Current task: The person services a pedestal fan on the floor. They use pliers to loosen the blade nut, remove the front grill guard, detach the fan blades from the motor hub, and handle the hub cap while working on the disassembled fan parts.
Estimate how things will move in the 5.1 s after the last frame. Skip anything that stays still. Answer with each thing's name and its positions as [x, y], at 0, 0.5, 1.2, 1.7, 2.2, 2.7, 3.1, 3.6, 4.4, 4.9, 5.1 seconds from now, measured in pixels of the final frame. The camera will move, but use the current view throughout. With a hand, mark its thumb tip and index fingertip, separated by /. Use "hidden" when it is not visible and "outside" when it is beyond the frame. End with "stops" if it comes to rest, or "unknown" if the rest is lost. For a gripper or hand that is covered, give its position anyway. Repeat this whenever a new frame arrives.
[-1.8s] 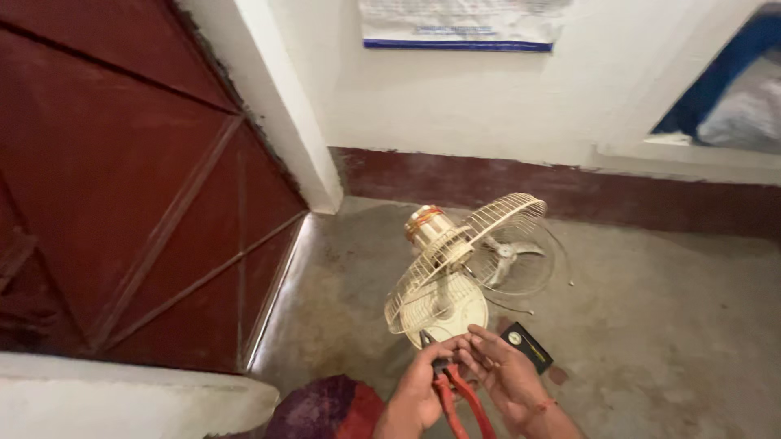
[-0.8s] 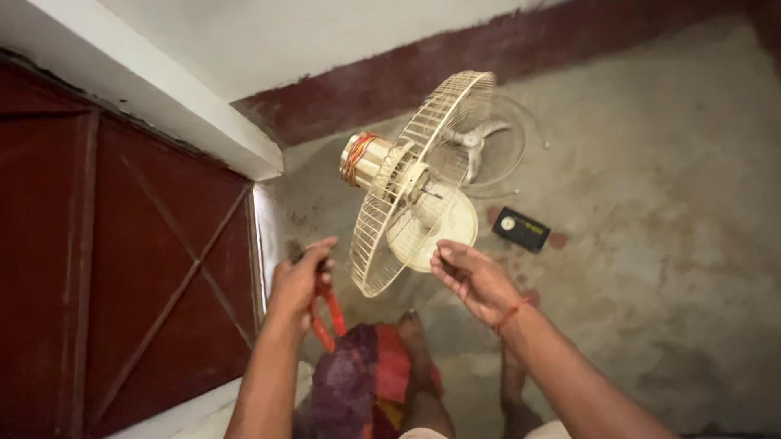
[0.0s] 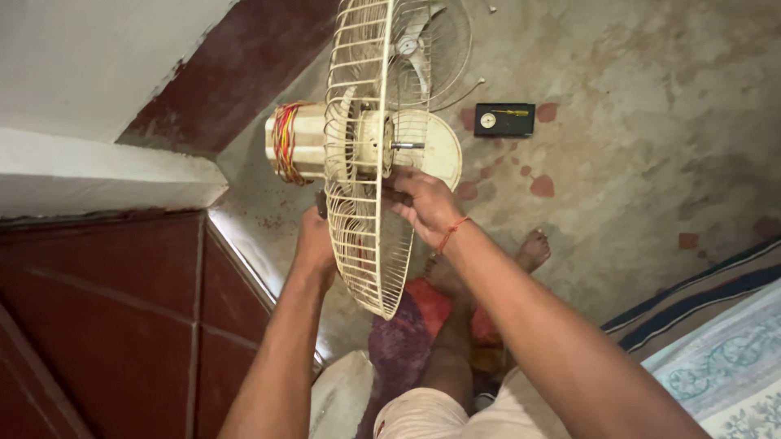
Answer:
red-handled pliers: [326, 222] [326, 219] [339, 222] [341, 230] [343, 233] [341, 232] [333, 236] [320, 283] [458, 300] [488, 257] [482, 278]
left hand: [354, 209]/[361, 210] [352, 203]/[360, 212] [357, 194]/[368, 195] [359, 196]/[370, 196] [355, 204]/[368, 202] [353, 205]/[368, 204] [352, 194]/[369, 199] [324, 236]/[335, 225] [448, 202]/[428, 134] [284, 211]/[296, 201] [357, 207]/[363, 196]
right hand: [396, 181]/[383, 172] [389, 180]/[379, 174] [395, 175]/[388, 174] [396, 171]/[386, 165] [396, 171]/[387, 177] [414, 151]/[369, 167] [417, 160]/[386, 178] [442, 193]/[419, 211] [456, 316]/[421, 240] [479, 269]/[472, 250] [478, 285]/[469, 276]

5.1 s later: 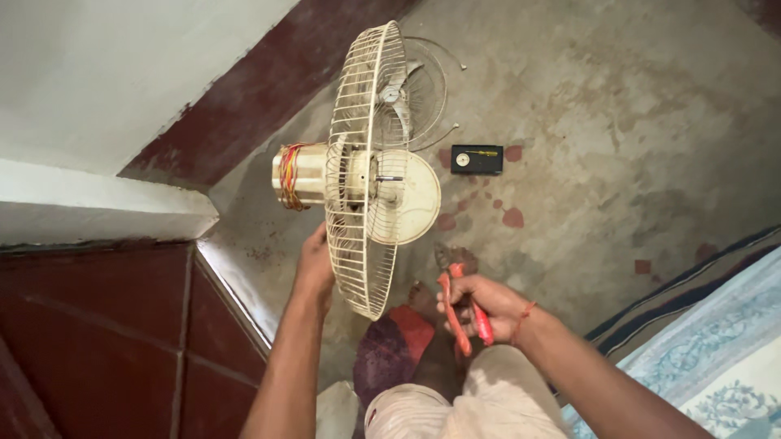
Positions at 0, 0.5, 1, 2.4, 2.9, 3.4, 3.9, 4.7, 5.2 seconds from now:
red-handled pliers: [456, 293] [429, 222] [412, 209] [421, 208] [413, 206] [411, 214] [411, 205] [414, 220] [413, 211]
left hand: [346, 231]/[352, 222] [346, 230]/[355, 224] [352, 222]/[357, 216] [353, 218]/[359, 215] [323, 184]/[356, 192] [330, 182]/[352, 208] stops
right hand: [453, 298]/[445, 292] [445, 244]/[432, 223] [439, 228]/[422, 210] [453, 233]/[431, 209] [446, 225]/[424, 207] [443, 229]/[416, 210] [446, 222]/[422, 207] [435, 248]/[417, 240] [449, 231]/[419, 208]

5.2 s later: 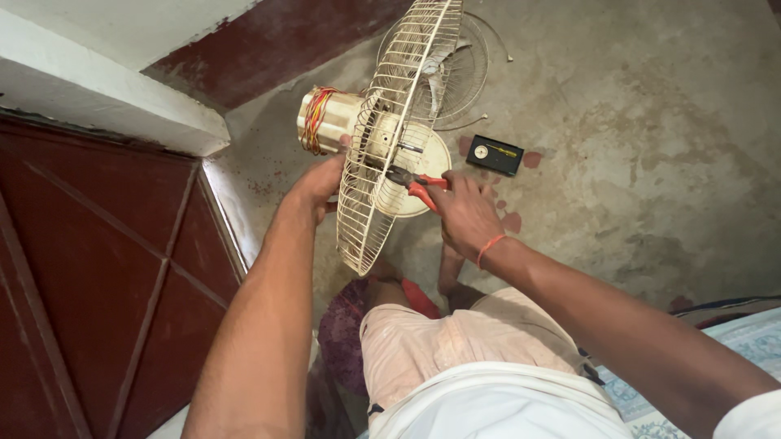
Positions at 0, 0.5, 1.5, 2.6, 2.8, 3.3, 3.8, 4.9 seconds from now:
red-handled pliers: [421, 187] [416, 204] [420, 190] [424, 190] [424, 207] [430, 184] [426, 199] [422, 201]
right hand: [450, 215]/[428, 185] [438, 221]/[426, 212] [442, 208]/[423, 181] [441, 211]/[423, 185] [447, 221]/[416, 209] [461, 215]/[435, 185] [448, 228]/[425, 217] [438, 216]/[414, 210]

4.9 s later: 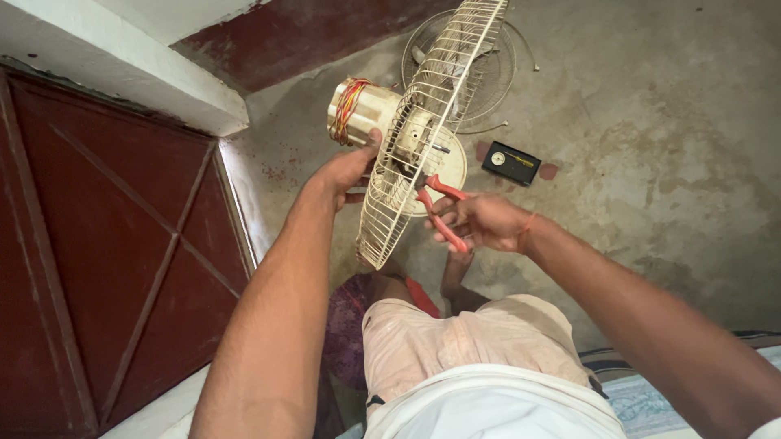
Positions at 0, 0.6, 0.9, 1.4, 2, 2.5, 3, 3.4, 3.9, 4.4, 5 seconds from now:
red-handled pliers: [439, 201] [444, 195] [444, 185] [440, 206] [444, 186] [442, 185] [439, 195] [446, 193] [443, 184] [447, 191] [444, 186]
right hand: [455, 218]/[430, 210] [466, 220]/[450, 190] [458, 213]/[447, 182] [461, 231]/[444, 222] [468, 215]/[451, 189] [466, 218]/[450, 186] [455, 223]/[433, 212] [456, 217]/[445, 195] [465, 216]/[448, 186] [456, 224]/[445, 218] [463, 214]/[451, 190]

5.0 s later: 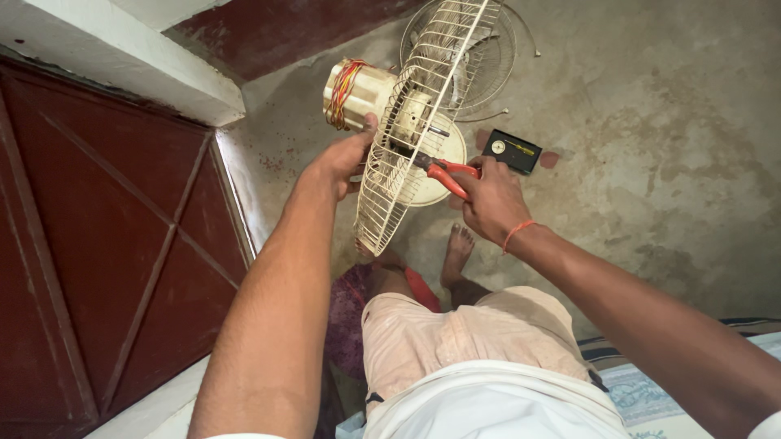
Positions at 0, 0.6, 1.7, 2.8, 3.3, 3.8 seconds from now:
right hand: [463, 201]/[450, 176] [458, 208]/[443, 202] [473, 196]/[447, 165] [472, 207]/[450, 194] [463, 201]/[446, 172] [447, 201]/[443, 192]

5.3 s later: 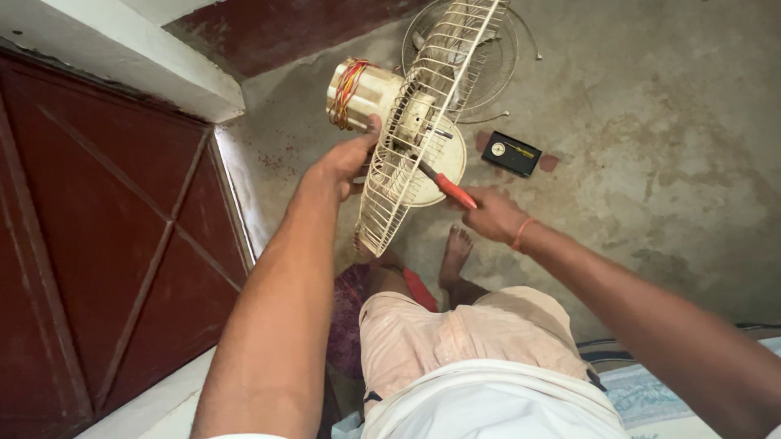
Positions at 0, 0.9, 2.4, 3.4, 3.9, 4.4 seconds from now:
red-handled pliers: [448, 187] [452, 190] [449, 183] [441, 188] [451, 175] [446, 168]
right hand: [469, 217]/[445, 199] [468, 220]/[447, 206] [470, 214]/[447, 194] [458, 207]/[437, 192] [481, 207]/[456, 176] [475, 202]/[449, 168]

